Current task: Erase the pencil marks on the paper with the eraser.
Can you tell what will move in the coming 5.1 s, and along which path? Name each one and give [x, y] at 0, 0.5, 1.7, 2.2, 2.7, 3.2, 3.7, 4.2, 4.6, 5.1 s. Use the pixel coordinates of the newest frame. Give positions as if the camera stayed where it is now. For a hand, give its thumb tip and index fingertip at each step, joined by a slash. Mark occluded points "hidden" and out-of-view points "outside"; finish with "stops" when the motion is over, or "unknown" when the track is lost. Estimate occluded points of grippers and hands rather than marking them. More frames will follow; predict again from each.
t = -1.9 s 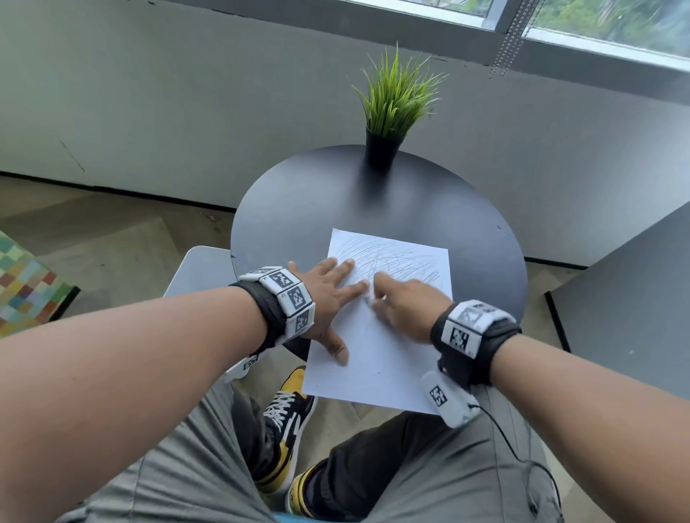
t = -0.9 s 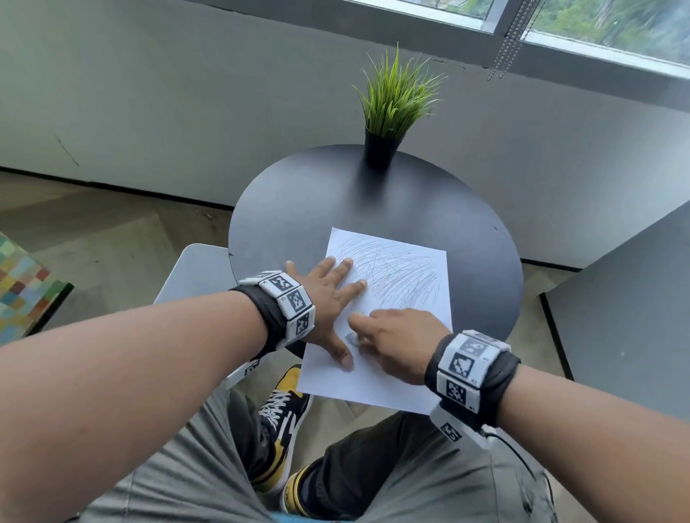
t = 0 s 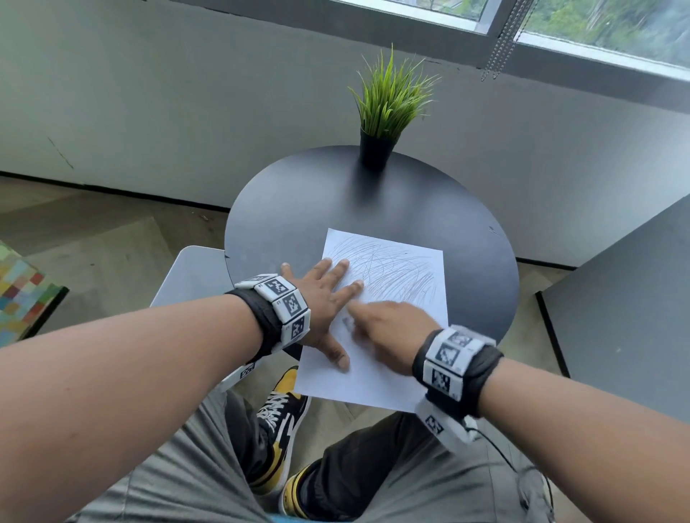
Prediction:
small white eraser: [350, 325] [382, 304] [364, 335] [382, 323] [414, 309] [405, 327] [371, 349] [384, 315] [361, 345] [407, 314]
left hand: [350, 368]/[358, 278] [351, 368]/[364, 281] [358, 371]/[372, 289] [359, 371]/[379, 290] [356, 373]/[373, 291] [372, 369]/[374, 284] [372, 374]/[372, 286] stops
right hand: [356, 327]/[361, 323] [379, 304]/[398, 306] [368, 338]/[379, 337] [384, 327]/[393, 324] [414, 305]/[430, 312] [403, 326]/[408, 326] [377, 354]/[381, 347] [383, 318]/[386, 312] [367, 352]/[368, 348] [406, 312]/[419, 315]

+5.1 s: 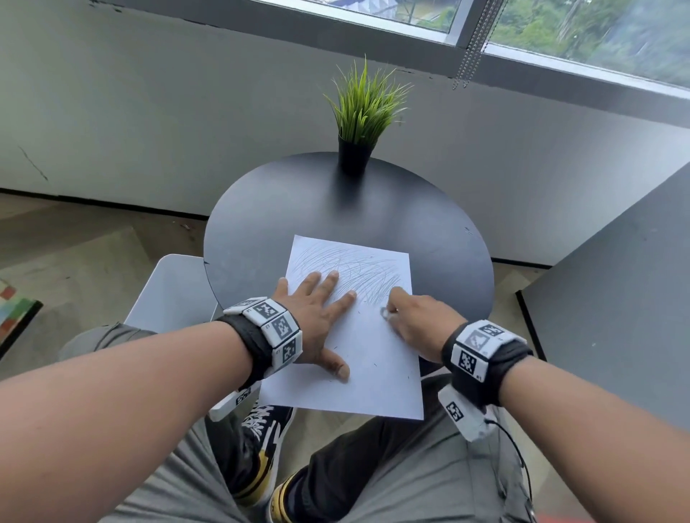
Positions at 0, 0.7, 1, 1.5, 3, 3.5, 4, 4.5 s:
white paper sheet with pencil scribbles: [346, 322] [337, 332] [329, 339] stops
small white eraser: [386, 313] [399, 329] [398, 310] hidden hidden [383, 295] hidden hidden
left hand: [351, 375]/[351, 288] [376, 361]/[369, 284] [365, 373]/[363, 287] [365, 374]/[360, 288] [370, 374]/[360, 287] [370, 373]/[360, 286] [369, 374]/[364, 289] [369, 375]/[365, 292]
right hand: [385, 311]/[397, 313] [395, 328]/[405, 328] [394, 311]/[403, 312] [372, 352]/[373, 351] [365, 348]/[364, 340] [387, 297]/[393, 297] [374, 351]/[370, 344] [383, 345]/[387, 342]

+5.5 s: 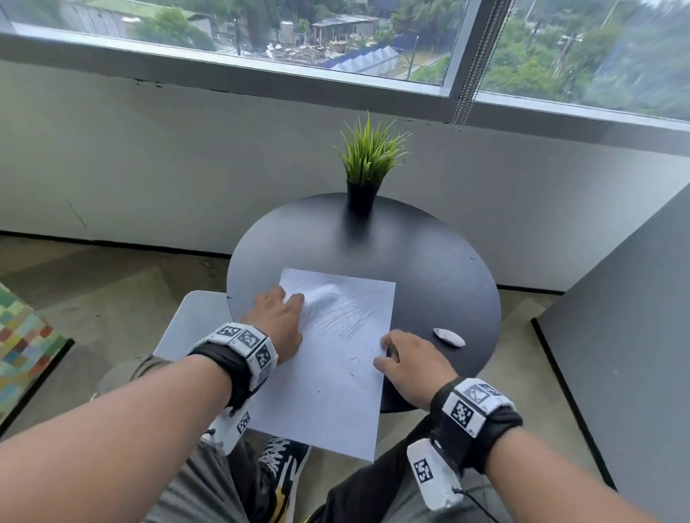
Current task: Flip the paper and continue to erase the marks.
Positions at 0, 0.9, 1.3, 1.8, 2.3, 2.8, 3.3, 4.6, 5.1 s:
white paper sheet with pencil scribbles: [326, 354] [353, 227] [345, 261] [345, 333] [359, 338] [366, 328] stops
small white eraser: [448, 338] [448, 338] [448, 338] [446, 328] [377, 336] [357, 319] [355, 320] hidden [389, 350]
left hand: [295, 330]/[296, 305] [294, 221]/[297, 215] [290, 259]/[298, 254] [295, 327]/[280, 292] [328, 370]/[324, 325] [346, 381]/[335, 310] [344, 386]/[336, 310] [344, 395]/[357, 321] [348, 393]/[369, 319]
right hand: [378, 357]/[382, 350] [426, 230]/[421, 230] [417, 265]/[420, 274] [440, 335]/[441, 328] [377, 329]/[385, 327] [355, 316]/[363, 311] [352, 321]/[358, 320] [361, 355]/[364, 351] [387, 348]/[393, 346]

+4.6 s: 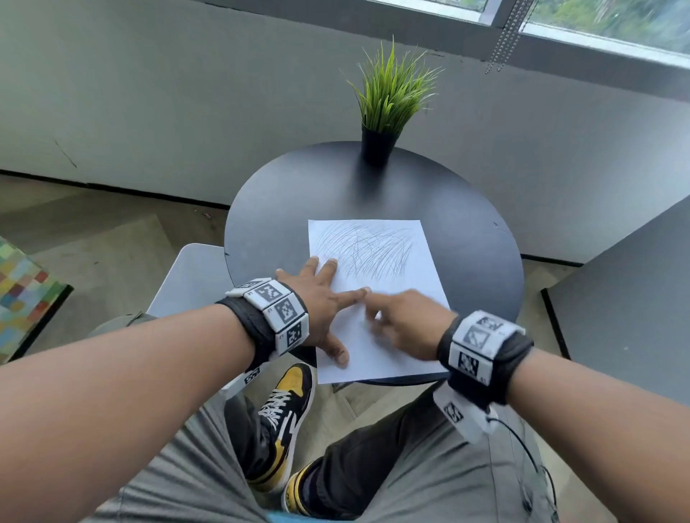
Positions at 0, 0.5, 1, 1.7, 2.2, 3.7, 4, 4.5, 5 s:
white paper sheet with pencil scribbles: [374, 295] [374, 295] [374, 295] [391, 327] stops
small white eraser: hidden [402, 321] [384, 349] [405, 323] [354, 314] [338, 336] [341, 340] [370, 284] [355, 321]
left hand: [351, 365]/[367, 287] [355, 363]/[381, 286] [354, 364]/[380, 286] [351, 335]/[356, 278] [341, 341]/[332, 260] [348, 363]/[344, 269] [347, 363]/[344, 270] [345, 363]/[350, 272] [346, 364]/[353, 273]
right hand: [371, 324]/[374, 320] [399, 319]/[406, 316] [388, 348]/[393, 347] [401, 318]/[409, 316] [349, 310]/[352, 306] [345, 339]/[344, 336] [346, 338]/[346, 334] [367, 285]/[372, 280] [358, 321]/[361, 320]

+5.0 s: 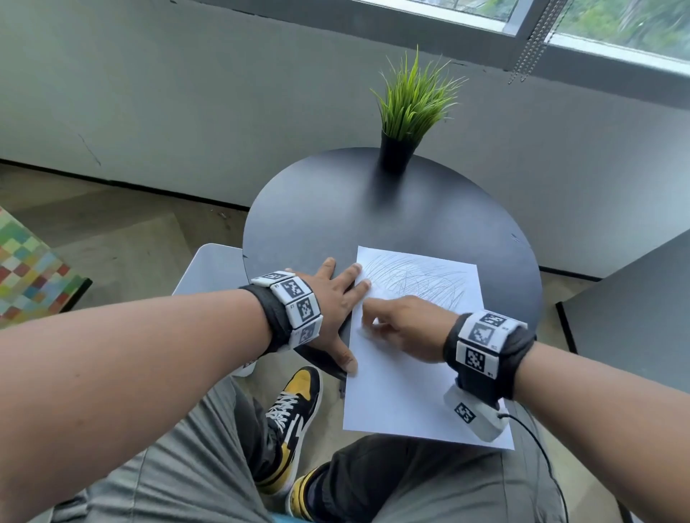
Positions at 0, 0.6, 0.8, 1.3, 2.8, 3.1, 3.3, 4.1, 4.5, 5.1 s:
small white eraser: [369, 329] [377, 306] [373, 309] [376, 334] [400, 304] [387, 320] [390, 320] [368, 306] [365, 297] [365, 299]
left hand: [359, 372]/[368, 280] [356, 372]/[363, 291] [356, 371]/[369, 287] [356, 372]/[370, 287] [362, 370]/[380, 291] [362, 366]/[371, 288] [362, 343]/[355, 265] [361, 371]/[364, 277] stops
right hand: [372, 330]/[375, 329] [374, 305]/[380, 303] [373, 312]/[373, 306] [373, 331]/[376, 326] [398, 305]/[402, 304] [384, 317]/[391, 316] [386, 320]/[394, 316] [366, 309]/[371, 306] [364, 300]/[365, 295] [365, 301]/[368, 295]

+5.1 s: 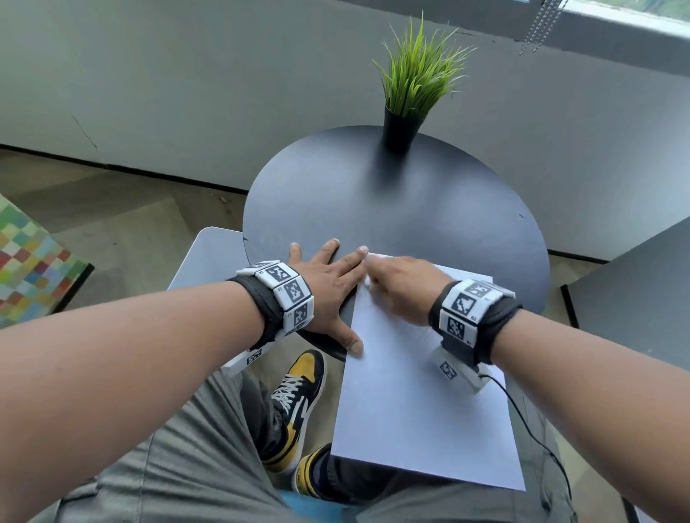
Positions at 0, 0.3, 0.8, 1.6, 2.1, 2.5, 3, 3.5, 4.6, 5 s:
white paper sheet with pencil scribbles: [428, 361] [428, 361] [428, 361] [428, 361] [428, 361] [428, 361] [428, 361] [428, 361] [428, 361] [412, 367]
small white eraser: [369, 281] [371, 282] [378, 287] [389, 283] [396, 281] hidden hidden hidden hidden [374, 318]
left hand: [365, 354]/[369, 260] [366, 354]/[369, 259] [367, 352]/[369, 258] [367, 355]/[368, 258] [369, 355]/[369, 259] [368, 356]/[369, 260] [372, 364]/[380, 269] [370, 361]/[382, 264] [387, 355]/[380, 270] [369, 358]/[383, 269]
right hand: [369, 283]/[372, 277] [372, 285]/[375, 278] [382, 291]/[391, 288] [380, 326]/[382, 320] [396, 283]/[409, 282] [384, 328]/[391, 324] [405, 300]/[403, 292] [389, 343]/[385, 338] [389, 323]/[392, 318] [387, 321]/[386, 318]

